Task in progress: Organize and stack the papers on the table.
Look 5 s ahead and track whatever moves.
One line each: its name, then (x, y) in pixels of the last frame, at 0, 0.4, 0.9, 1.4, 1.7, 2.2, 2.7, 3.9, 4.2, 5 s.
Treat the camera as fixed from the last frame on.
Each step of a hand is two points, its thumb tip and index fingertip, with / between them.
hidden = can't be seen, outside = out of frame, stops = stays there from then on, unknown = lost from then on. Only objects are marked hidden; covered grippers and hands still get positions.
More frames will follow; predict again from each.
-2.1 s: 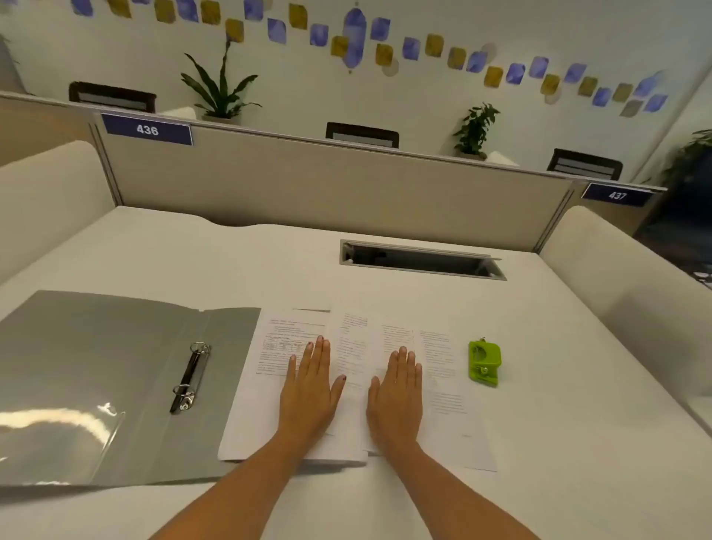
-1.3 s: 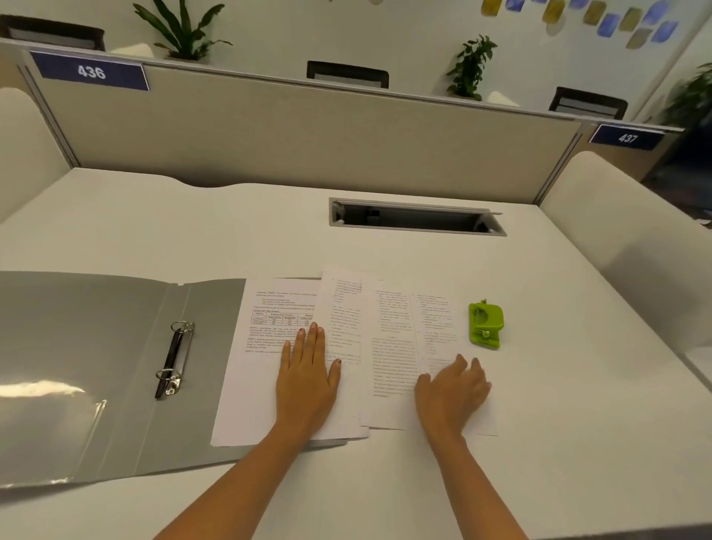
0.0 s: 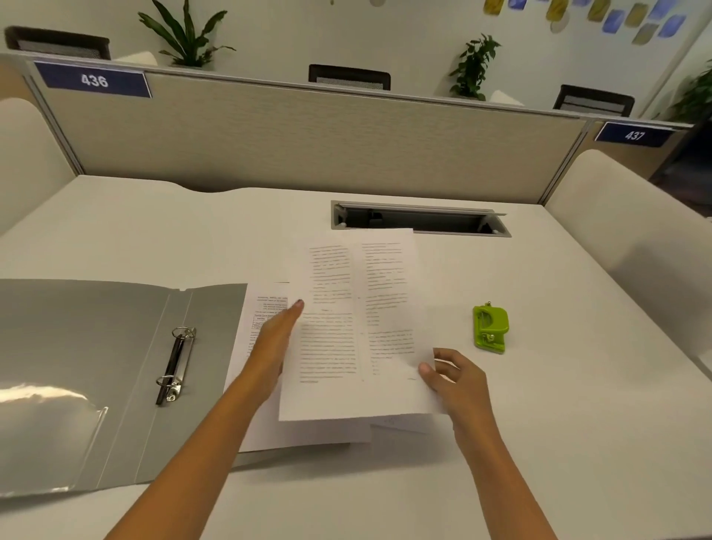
two-column printed sheet: (358, 321) (302, 332) (281, 346) (271, 341) (256, 358) (259, 432) (256, 430) (231, 456) hidden hidden
two-column printed sheet with pen marks: (400, 424) (400, 424) (370, 345) (387, 294) (330, 248) (280, 342) (262, 336) (232, 357) (222, 368) (284, 431)
printed sheet with a table: (258, 356) (258, 356) (258, 356) (258, 356) (258, 356) (258, 356) (258, 356) (336, 330) (300, 263) (297, 323)
left hand: (303, 304)/(312, 303) (259, 335)/(255, 314) (240, 345)/(236, 326) (229, 335)/(227, 319) (237, 335)/(238, 321) (235, 335)/(238, 327) (214, 332)/(216, 324) (180, 349)/(180, 344) (205, 349)/(210, 341) (225, 315)/(244, 306)
right hand: (418, 366)/(425, 353) (415, 365)/(434, 361) (386, 378)/(433, 371) (435, 305)/(435, 301) (388, 274)/(395, 267) (325, 342)/(337, 334) (341, 368)/(381, 358) (399, 330)/(401, 323) (382, 281)/(387, 273) (362, 339)/(379, 317)

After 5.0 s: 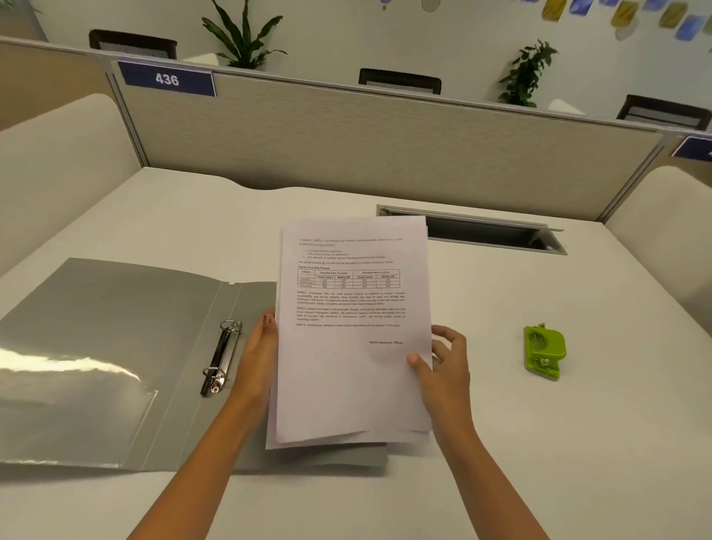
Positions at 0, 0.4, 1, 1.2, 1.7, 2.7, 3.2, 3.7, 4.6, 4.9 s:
printed sheet with a table: (354, 328) (394, 270) (380, 306) (381, 310) (377, 313) (362, 309) (395, 268) (435, 242) (489, 276) (492, 271)
left hand: (279, 313)/(296, 305) (307, 278)/(315, 272) (314, 308)/(304, 286) (312, 313)/(304, 292) (311, 319)/(301, 300) (306, 306)/(301, 291) (332, 268)/(325, 249) (363, 262)/(357, 250) (396, 286)/(401, 271) (419, 292)/(411, 270)
right hand: (411, 351)/(430, 330) (438, 318)/(456, 306) (435, 338)/(434, 324) (440, 342)/(438, 328) (433, 342)/(433, 329) (432, 347)/(440, 345) (462, 318)/(473, 309) (467, 310)/(472, 296) (540, 327)/(541, 331) (519, 339)/(527, 338)

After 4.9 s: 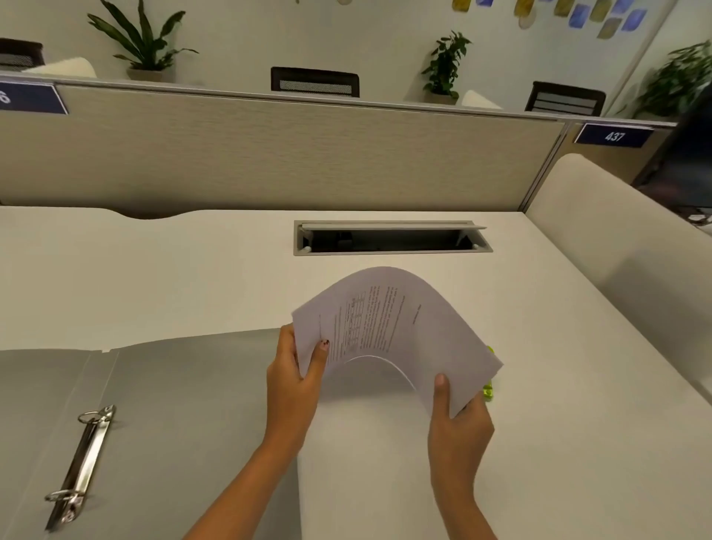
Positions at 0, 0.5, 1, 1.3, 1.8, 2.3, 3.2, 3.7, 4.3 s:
printed sheet with a table: (392, 317) (398, 322) (399, 328) (392, 324) (399, 329) (372, 315) (395, 301) (399, 316) (398, 315)
left hand: (323, 340)/(311, 314) (320, 349)/(310, 325) (314, 363)/(312, 343) (313, 359)/(307, 336) (308, 362)/(309, 341) (303, 263)/(312, 250) (326, 298)/(329, 281) (329, 326)/(338, 312) (327, 328)/(333, 307)
right hand: (443, 374)/(452, 367) (442, 380)/(445, 376) (446, 389)/(443, 408) (446, 388)/(445, 388) (445, 391)/(455, 378) (462, 350)/(507, 322) (466, 328)/(464, 310) (462, 341)/(462, 336) (459, 348)/(462, 342)

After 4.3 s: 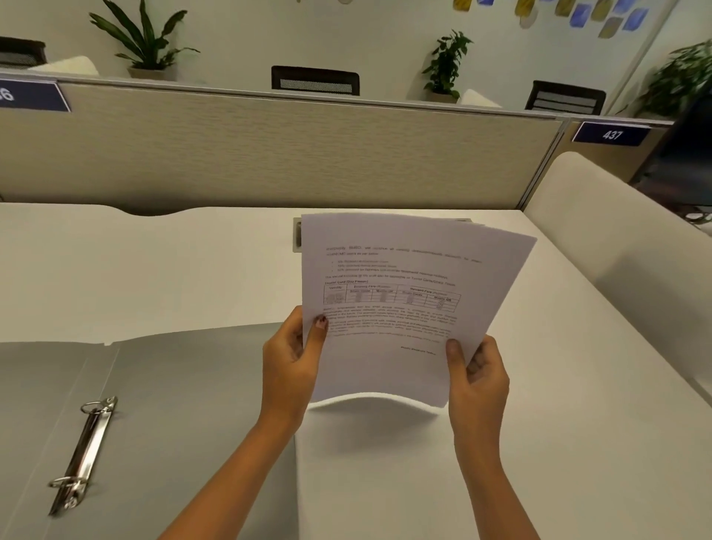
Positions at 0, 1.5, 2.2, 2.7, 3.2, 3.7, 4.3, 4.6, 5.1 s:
two-column printed sheet: hidden hidden hidden hidden (357, 287) (349, 329) (355, 344) (361, 353) (377, 346)
printed sheet with a table: (393, 308) (367, 337) (373, 345) (390, 325) hidden hidden hidden hidden hidden
left hand: (323, 320)/(329, 300) (304, 346)/(316, 332) (317, 351)/(323, 335) (351, 332)/(334, 299) (323, 308)/(328, 290) (293, 313)/(304, 298) (306, 337)/(309, 316) (311, 340)/(315, 320) (344, 334)/(268, 266)
right hand: (453, 341)/(456, 335) (431, 377)/(442, 360) (437, 369)/(446, 344) (443, 351)/(442, 333) (354, 375)/(359, 342) (425, 337)/(426, 319) (426, 357)/(431, 340) (437, 358)/(440, 341) (446, 341)/(445, 328)

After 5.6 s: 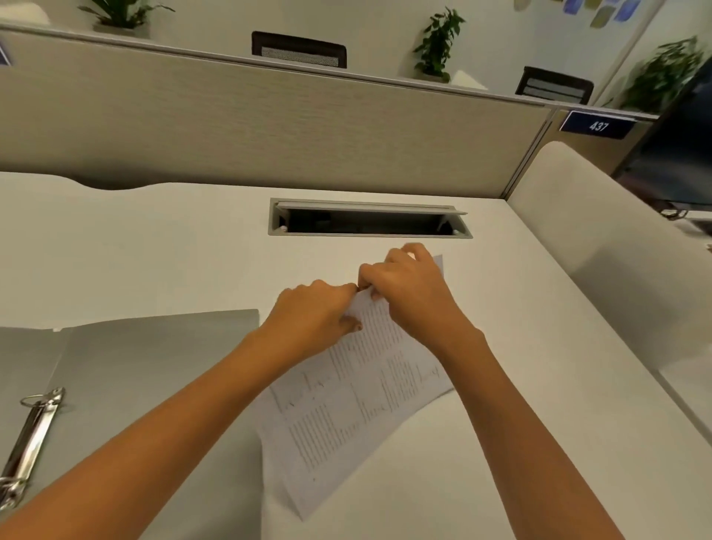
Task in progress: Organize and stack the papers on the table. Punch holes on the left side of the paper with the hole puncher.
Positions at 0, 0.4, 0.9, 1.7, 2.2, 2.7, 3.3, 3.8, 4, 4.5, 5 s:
two-column printed sheet: (354, 379) (347, 372) (353, 368) (366, 384) (377, 387) (377, 398) stops
green hole puncher: (439, 343) (439, 343) (444, 357) (442, 375) stops
left hand: (367, 317)/(358, 296) (319, 332)/(321, 320) (314, 346)/(312, 335) (325, 365)/(318, 353) (334, 369)/(329, 358) (333, 378)/(333, 373) (335, 376)/(335, 372) (338, 378)/(336, 372) (339, 377)/(337, 371) (337, 377)/(334, 372) (338, 379)/(334, 377)
right hand: (368, 298)/(361, 276) (410, 299)/(424, 269) (451, 348)/(450, 350) (446, 363)/(445, 367) (447, 363)/(446, 366) (445, 369)/(451, 368) (444, 368)/(455, 365) (445, 369)/(452, 366) (446, 369)/(450, 365) (445, 370)/(452, 370) (444, 371)/(452, 374)

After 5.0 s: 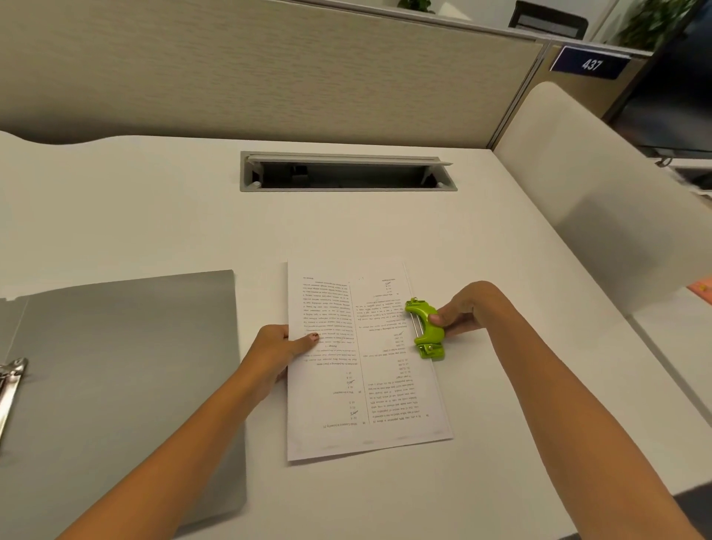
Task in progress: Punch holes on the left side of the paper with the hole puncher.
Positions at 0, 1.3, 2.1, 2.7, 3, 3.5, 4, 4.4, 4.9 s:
two-column printed sheet: (359, 353) (359, 352) (360, 352) (357, 355) (343, 351) (334, 353) (324, 349) (322, 331) (326, 308)
green hole puncher: (425, 328) (423, 330) (425, 333) (431, 333) (430, 334) (428, 335) (441, 330) stops
left hand: (320, 337)/(316, 336) (319, 337)/(317, 334) (320, 338)/(317, 334) (315, 340)/(314, 337) (303, 337)/(302, 333) (294, 341)/(292, 335) (282, 337)/(283, 332) (279, 322)/(279, 315) (305, 247)/(299, 246)
right hand: (426, 324)/(435, 327) (425, 314)/(431, 312) (434, 305)/(440, 302) (428, 313)/(436, 308) (429, 314)/(435, 308) (429, 312)/(437, 305) (444, 310)/(452, 303) (443, 292)/(441, 267) (305, 251)/(284, 204)

